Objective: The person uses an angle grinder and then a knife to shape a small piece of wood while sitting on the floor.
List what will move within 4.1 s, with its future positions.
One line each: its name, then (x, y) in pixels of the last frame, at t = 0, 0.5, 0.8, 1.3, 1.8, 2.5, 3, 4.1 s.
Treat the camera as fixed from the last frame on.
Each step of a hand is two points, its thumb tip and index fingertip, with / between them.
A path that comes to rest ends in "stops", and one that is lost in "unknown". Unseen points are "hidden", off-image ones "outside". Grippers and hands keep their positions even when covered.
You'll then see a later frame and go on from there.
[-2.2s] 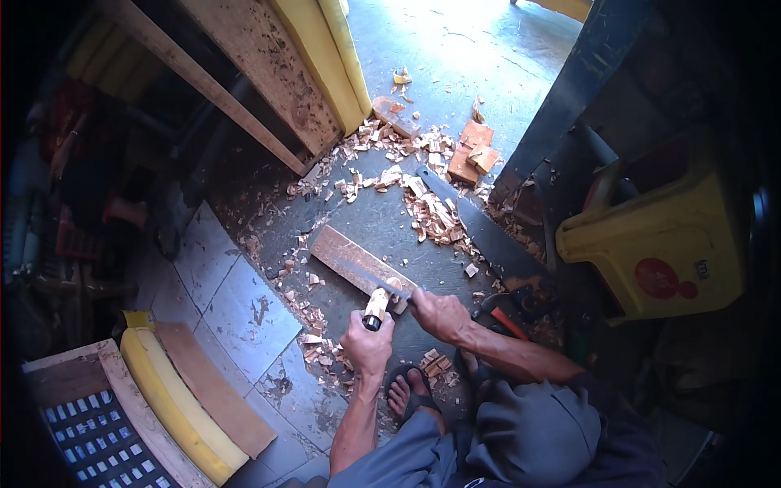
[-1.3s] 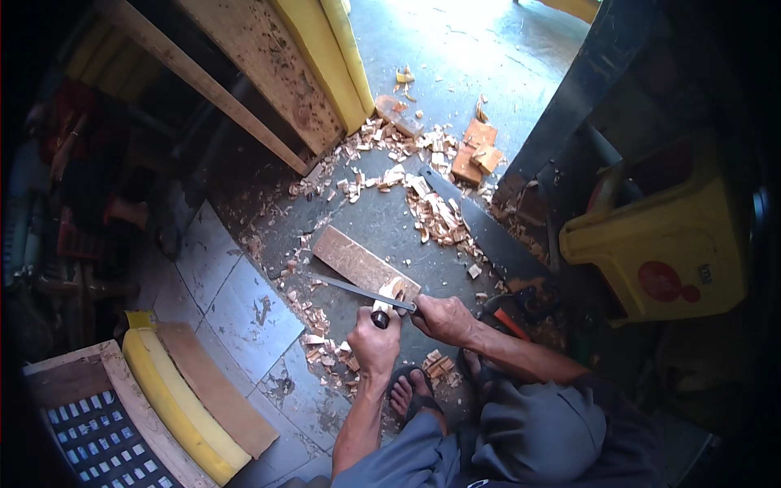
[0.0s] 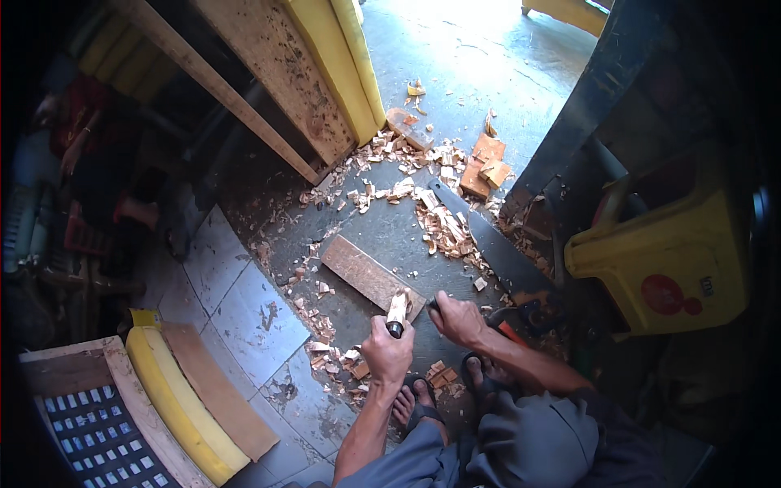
carved wooden handle with metal ferrule: (398, 311) (401, 309) (404, 300) (370, 275) (393, 280) (392, 280) (395, 281) (390, 288)
long knife with black handle: (411, 293) (412, 292) (445, 279) (429, 273) stops
left hand: (406, 314)/(390, 321) (411, 316)/(394, 319) (413, 313)/(397, 311) (349, 257)/(374, 239) (363, 260)/(396, 254) (362, 261)/(395, 253) (364, 261)/(397, 254) (367, 268)/(396, 264)
right hand: (428, 308)/(439, 300) (431, 311)/(441, 302) (451, 296)/(461, 289) (402, 321)/(395, 280) (419, 324)/(417, 300) (419, 325)/(416, 302) (421, 326)/(419, 303) (415, 325)/(412, 303)

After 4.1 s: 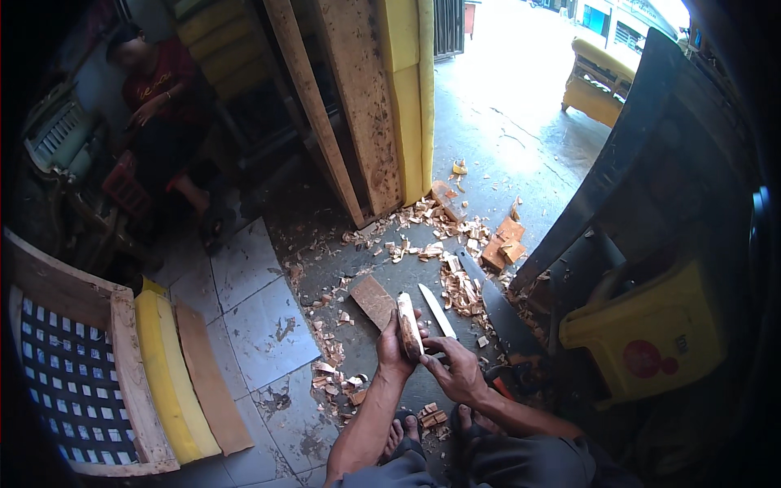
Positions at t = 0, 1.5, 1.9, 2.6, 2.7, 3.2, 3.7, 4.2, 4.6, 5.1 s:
carved wooden handle with metal ferrule: (409, 327) (398, 371) stops
long knife with black handle: (444, 323) (406, 347) stops
left hand: (391, 309)/(416, 311) (394, 354)/(407, 359) (397, 353)/(407, 360) (396, 355)/(406, 362) stops
right hand: (425, 359)/(426, 341) (425, 363)/(435, 356) stops

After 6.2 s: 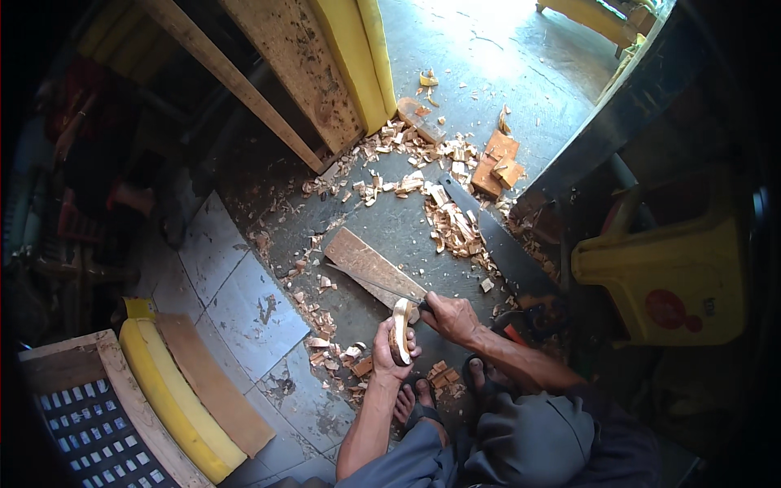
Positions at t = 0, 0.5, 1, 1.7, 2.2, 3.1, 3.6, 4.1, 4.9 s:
carved wooden handle with metal ferrule: (400, 331) (396, 333) (395, 330) (394, 332) (396, 329) (393, 303) (382, 302) (389, 303) (390, 303)
long knife with black handle: (398, 294) (391, 300) (398, 299) (394, 303) (400, 298) (402, 274) (393, 291) (390, 293) (396, 289)
left hand: (388, 316)/(407, 316) (384, 318)/(408, 314) (383, 317)/(408, 312) (383, 313)/(404, 311) (383, 315)/(404, 312) (404, 311)/(399, 298) (394, 306)/(379, 293) stops

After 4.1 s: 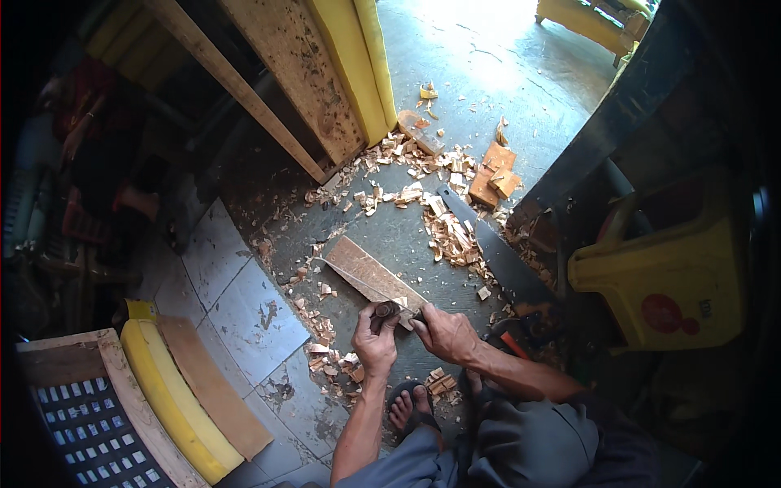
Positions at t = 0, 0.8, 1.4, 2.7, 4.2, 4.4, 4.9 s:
long knife with black handle: (388, 300) (393, 296) (393, 296) (406, 302) (400, 298) (400, 295) (408, 288)
right hand: (414, 326)/(427, 319) (418, 326)/(431, 317) (416, 325)/(430, 316) (429, 322)/(442, 314) (421, 322)/(434, 313) (421, 320)/(434, 311) (426, 318)/(442, 311)

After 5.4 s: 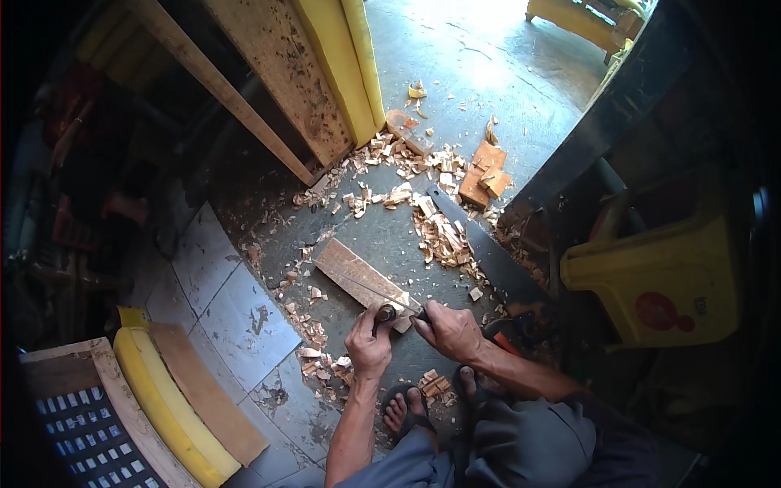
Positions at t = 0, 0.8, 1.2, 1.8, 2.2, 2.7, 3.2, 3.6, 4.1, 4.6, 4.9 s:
carved wooden handle with metal ferrule: (389, 311) (419, 317) (425, 323) (432, 330) (399, 325) (391, 337) stops
long knife with black handle: (394, 303) (443, 279) (443, 279) (443, 279) (446, 276) (400, 308) (391, 315) (387, 314) (391, 318) (395, 316) (392, 312)
left hand: (392, 317)/(380, 301) (433, 326)/(412, 312) (439, 333)/(417, 318) (438, 342)/(421, 316) (411, 334)/(395, 328) (384, 327)/(382, 320) (381, 328)/(386, 325) (384, 325)/(389, 322) (382, 323)/(390, 321) stops
right hand: (414, 325)/(430, 315) (428, 329)/(422, 294) (429, 334)/(421, 307) (437, 348)/(419, 331) (458, 303)/(463, 282) (422, 333)/(426, 318) (410, 332)/(419, 323) (410, 334)/(420, 324) (414, 333)/(424, 324) (413, 330)/(423, 322) (411, 327)/(419, 319)

